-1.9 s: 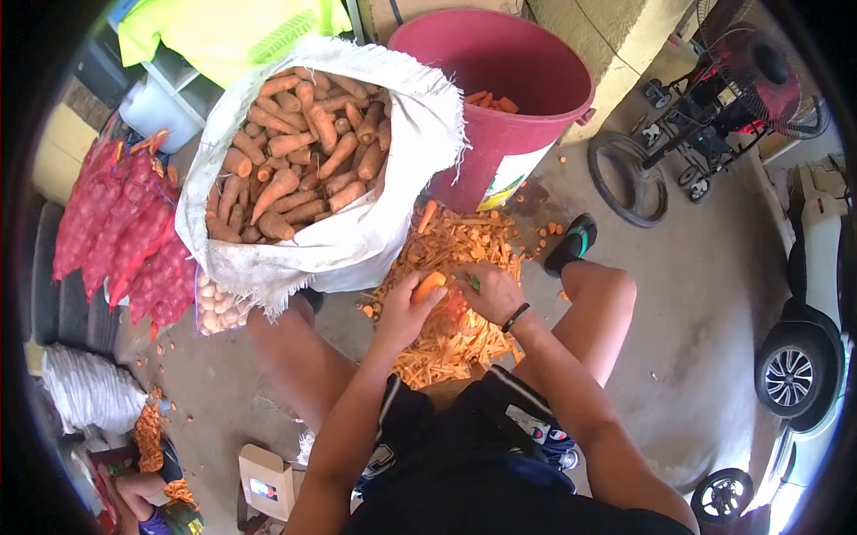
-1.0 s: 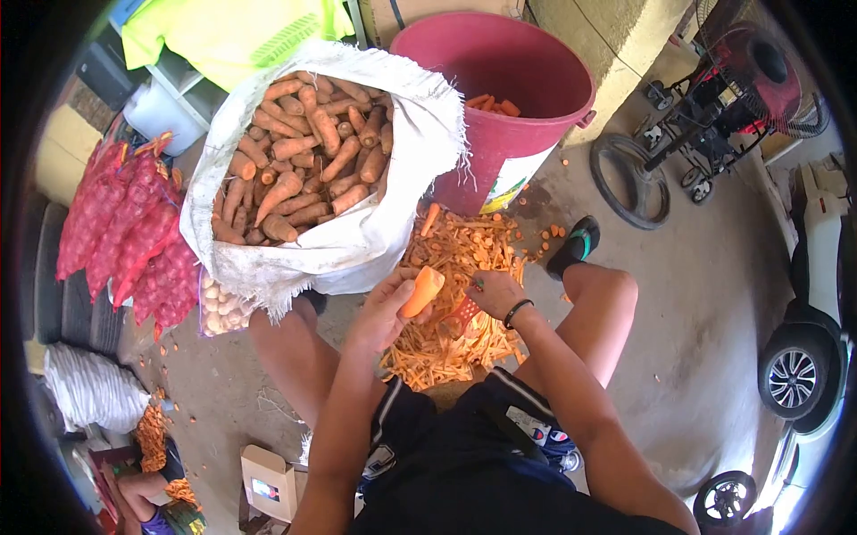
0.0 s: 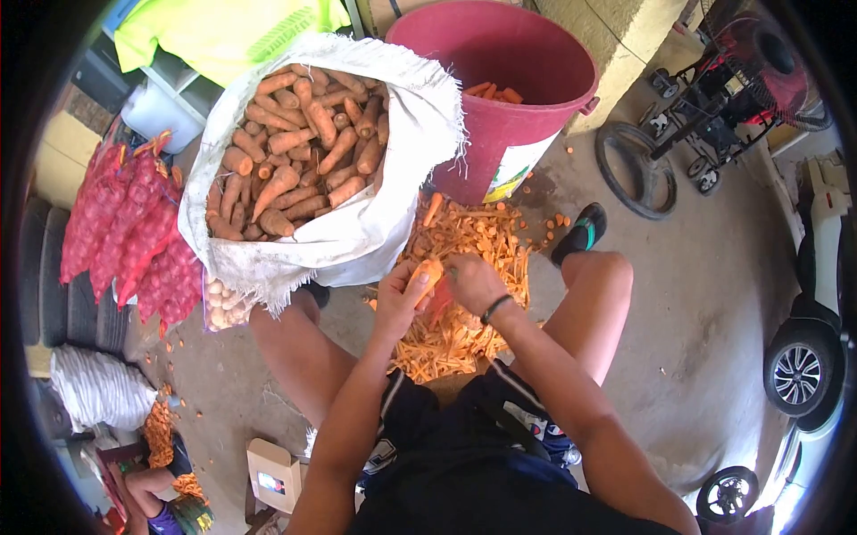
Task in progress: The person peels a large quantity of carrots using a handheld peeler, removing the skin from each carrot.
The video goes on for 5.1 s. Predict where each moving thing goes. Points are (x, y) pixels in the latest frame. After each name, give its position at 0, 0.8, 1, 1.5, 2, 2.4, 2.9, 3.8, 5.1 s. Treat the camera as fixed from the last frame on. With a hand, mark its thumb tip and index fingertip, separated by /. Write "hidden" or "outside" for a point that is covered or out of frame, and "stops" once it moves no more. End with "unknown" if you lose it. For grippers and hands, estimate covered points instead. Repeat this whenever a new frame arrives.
red Y-shaped peeler: (441, 298) (457, 308) (467, 324) (462, 321) (463, 318) (443, 308) (439, 313) (455, 270) (454, 270)
small green-handled knife: (450, 272) (463, 278) (471, 291) (466, 290) (465, 285) (462, 283) (452, 287) (486, 254) (487, 252)
peeled carrot: (426, 278) (419, 287) (423, 289) (540, 84) hidden hidden hidden hidden hidden
thick carrot: (368, 156) (368, 156) (368, 156) (366, 156) (333, 156) (415, 276) (422, 285) (424, 299) (420, 302)
left hand: (425, 274)/(428, 278) (434, 292)/(426, 284) (438, 294)/(429, 296) (367, 157)/(356, 154) (314, 144)/(313, 140) (427, 280)/(417, 263) (436, 292)/(423, 279) (423, 269)/(431, 261) (421, 273)/(430, 268)
right hand: (448, 276)/(451, 265) (466, 283)/(473, 280) (470, 301)/(480, 296) (462, 302)/(470, 290) (464, 299)/(470, 288) (456, 286)/(458, 279) (448, 294)/(453, 283) (460, 269)/(469, 242) (458, 266)/(470, 240)

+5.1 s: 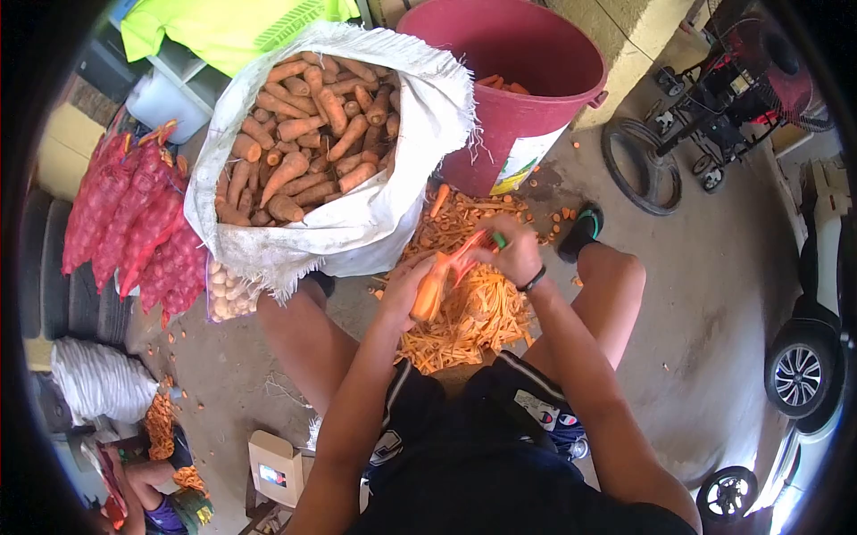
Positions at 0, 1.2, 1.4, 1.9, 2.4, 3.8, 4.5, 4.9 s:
red Y-shaped peeler: (465, 257) (461, 256) (462, 252) (446, 282) (467, 255) (460, 270) (469, 279) (481, 282)
small green-handled knife: (498, 239) (494, 241) (501, 239) (479, 266) (502, 237) (482, 253) (472, 255) (485, 262)
thick carrot: (430, 289) (427, 291) (423, 278) (424, 278) (430, 291) (419, 268) (438, 269) (448, 158)
left hand: (431, 260)/(440, 255) (428, 259)/(440, 259) (420, 252)/(437, 256) (426, 247)/(440, 252) (429, 258)/(440, 260) (428, 259)/(431, 246) (454, 276)/(448, 265) (436, 155)/(436, 141)
right hand: (469, 253)/(481, 227) (464, 255)/(475, 225) (465, 256)/(477, 227) (456, 273)/(467, 243) (471, 252)/(482, 225) (473, 256)/(471, 241) (476, 262)/(481, 254) (495, 282)/(486, 260)

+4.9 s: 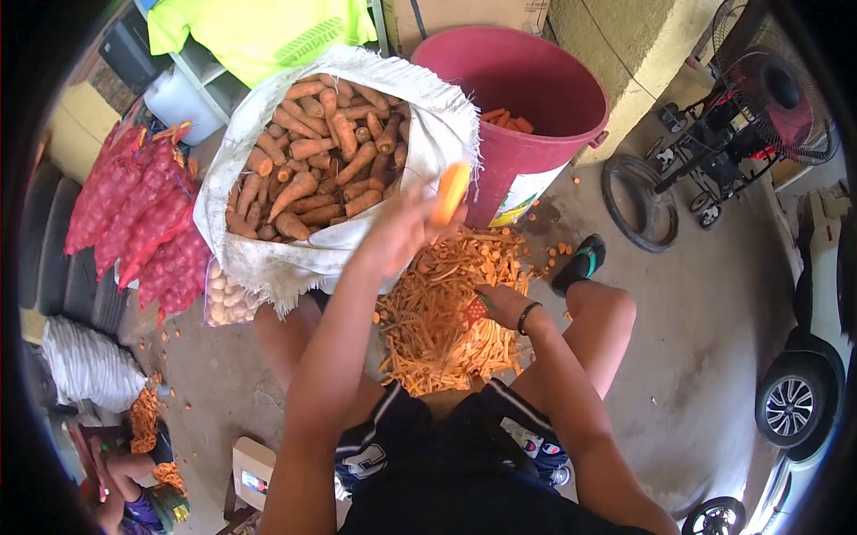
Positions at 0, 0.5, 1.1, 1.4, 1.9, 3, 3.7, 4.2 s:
red Y-shaped peeler: (474, 312) (463, 305) (454, 288) (446, 308) (450, 304) (470, 267) (470, 266) (440, 304)
small green-handled knife: (479, 293) (477, 292) (467, 275) (465, 287) (464, 280) (509, 253) (509, 252) (473, 285)
slender carrot: hidden (389, 147) (366, 189) (422, 277) (421, 292) (425, 304) stops
left hand: (439, 191)/(440, 176) (405, 156)/(382, 161) (366, 179)/(374, 174) (435, 277)/(427, 270) (426, 276)/(426, 270) (427, 277)/(433, 278) stops
right hand: (487, 312)/(480, 291) (476, 305)/(474, 285) (472, 286)/(470, 268) (460, 295)/(461, 283) (464, 291)/(464, 278) (476, 270)/(494, 244) (476, 266)/(495, 242) (451, 300)/(461, 270)

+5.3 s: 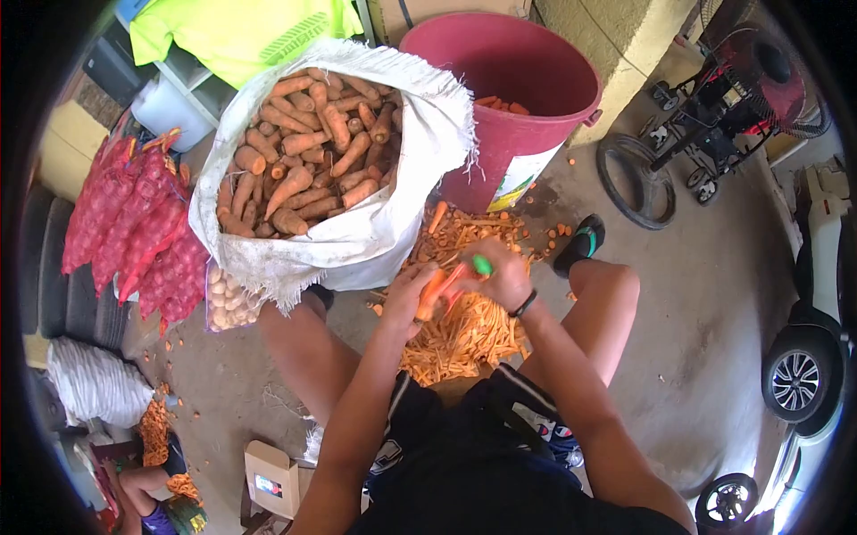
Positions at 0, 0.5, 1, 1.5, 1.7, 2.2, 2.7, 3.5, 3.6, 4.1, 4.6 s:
red Y-shaped peeler: (450, 285) (476, 245) (455, 282) (465, 263) (475, 254) (464, 293) (454, 310) (466, 332) (465, 333) (458, 302) (445, 303)
small green-handled knife: (481, 266) (516, 228) (486, 264) (495, 246) (504, 233) (485, 264) (465, 279) (464, 299) (462, 301) (476, 274) (461, 278)
slender carrot: (430, 294) (430, 300) (427, 292) (432, 298) (435, 301) (436, 277) (439, 278) (517, 64) hidden hidden hidden
short carrot: (360, 193) (360, 193) (360, 193) (360, 193) (360, 193) (360, 193) (360, 193) (360, 191) (360, 191) (400, 247) (434, 270)
left hand: (429, 264)/(438, 266) (432, 271)/(439, 275) (430, 262)/(438, 266) (434, 269)/(440, 275) (446, 274)/(451, 272) (440, 271)/(446, 260) (447, 276)/(443, 277) (362, 195)/(345, 185) (361, 205)/(344, 193) (406, 244)/(403, 237) (444, 270)/(432, 265)
right hand: (459, 279)/(471, 247) (478, 251)/(494, 222) (460, 281)/(473, 252) (466, 270)/(482, 238) (482, 249)/(500, 225) (477, 271)/(484, 271) (464, 292)/(471, 289) (457, 316)/(472, 307) (453, 315)/(469, 309) (467, 278)/(469, 270) (456, 283)/(457, 274)

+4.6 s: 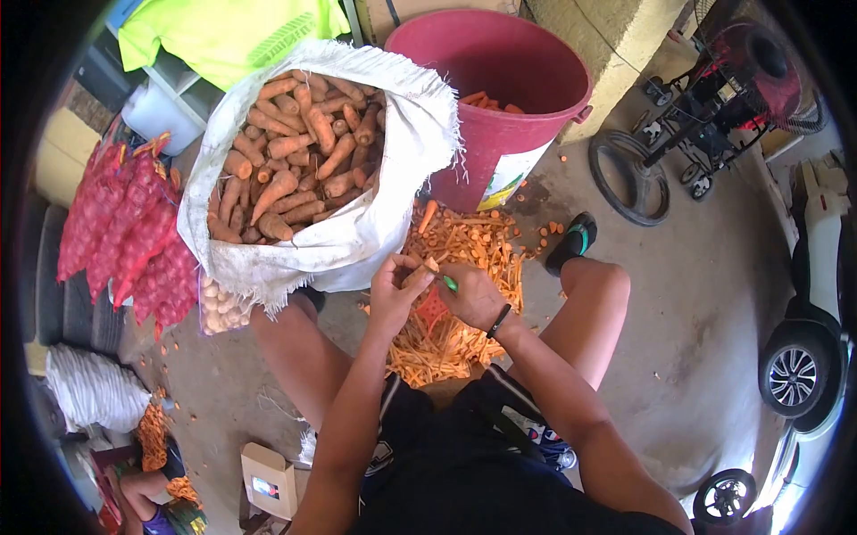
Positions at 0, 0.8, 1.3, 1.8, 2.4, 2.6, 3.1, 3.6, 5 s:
red Y-shaped peeler: (431, 306) (440, 289) (464, 253) (442, 287) (440, 285) (464, 250) (447, 279) (454, 269) (441, 307)
small green-handled knife: (447, 281) (474, 265) (501, 238) (473, 267) (473, 266) (503, 237) (483, 260) (489, 250) (439, 291)
short carrot: (419, 273) (423, 296) (423, 295) (421, 292) (420, 292) (422, 297) (418, 292) (424, 300) (419, 287)
left hand: (429, 274)/(417, 268) (420, 272)/(428, 269) (416, 276)/(427, 274) (416, 274)/(427, 275) (416, 273)/(427, 274) (415, 277)/(426, 277) (417, 275)/(429, 276) (417, 279)/(428, 281) (410, 273)/(419, 272)
right hand: (442, 286)/(443, 277) (451, 280)/(462, 252) (466, 254)/(481, 230) (454, 279)/(461, 250) (451, 278)/(460, 249) (463, 258)/(480, 231) (454, 277)/(469, 248) (463, 265)/(475, 239) (443, 290)/(446, 276)

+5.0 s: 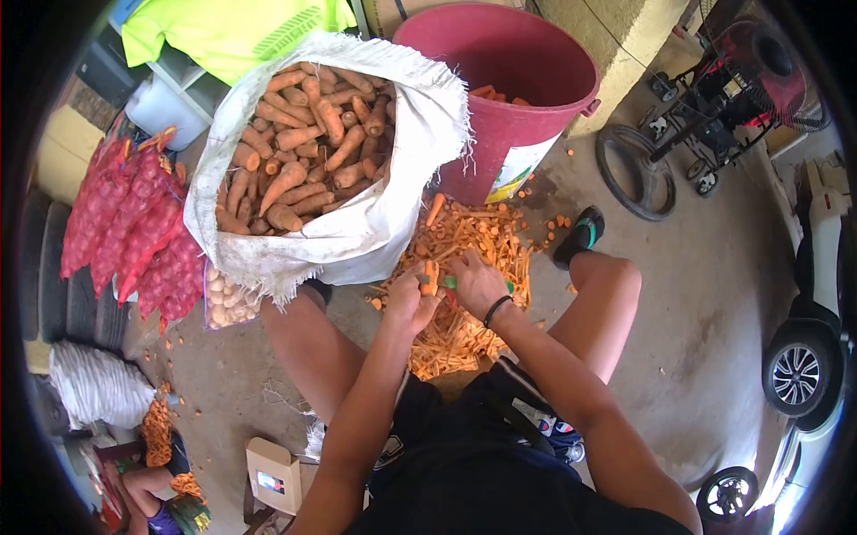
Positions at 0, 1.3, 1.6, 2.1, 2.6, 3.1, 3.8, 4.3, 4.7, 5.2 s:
red Y-shaped peeler: (451, 298) (448, 304) (461, 321) (461, 323) (466, 317) (464, 301) (457, 307) (466, 247) (464, 250) (446, 284)
small green-handled knife: (449, 282) (460, 271) (465, 290) (462, 291) (469, 285) (481, 274) (472, 276) (504, 234) (502, 235) (479, 267)
short carrot: (428, 278) (430, 267) (444, 250) hidden hidden hidden hidden hidden hidden hidden
medium carrot: (349, 175) (349, 175) (349, 175) (355, 170) (349, 157) (422, 238) (416, 272) (428, 292) (424, 294) (419, 288)
left hand: (420, 264)/(429, 263) (437, 269)/(429, 265) (451, 251)/(448, 248) (367, 165)/(354, 156) (363, 159)/(354, 150) (436, 247)/(429, 228) (419, 257)/(422, 251) (424, 269)/(435, 264) (420, 267)/(431, 263) (416, 260)/(428, 258)
right hand: (453, 281)/(456, 267) (460, 281)/(463, 275) (464, 299)/(474, 297) (462, 302)/(469, 297) (468, 298)/(473, 291) (471, 280)/(479, 276) (461, 293)/(467, 272) (474, 244)/(489, 221) (474, 247)/(487, 224) (451, 282)/(463, 254)

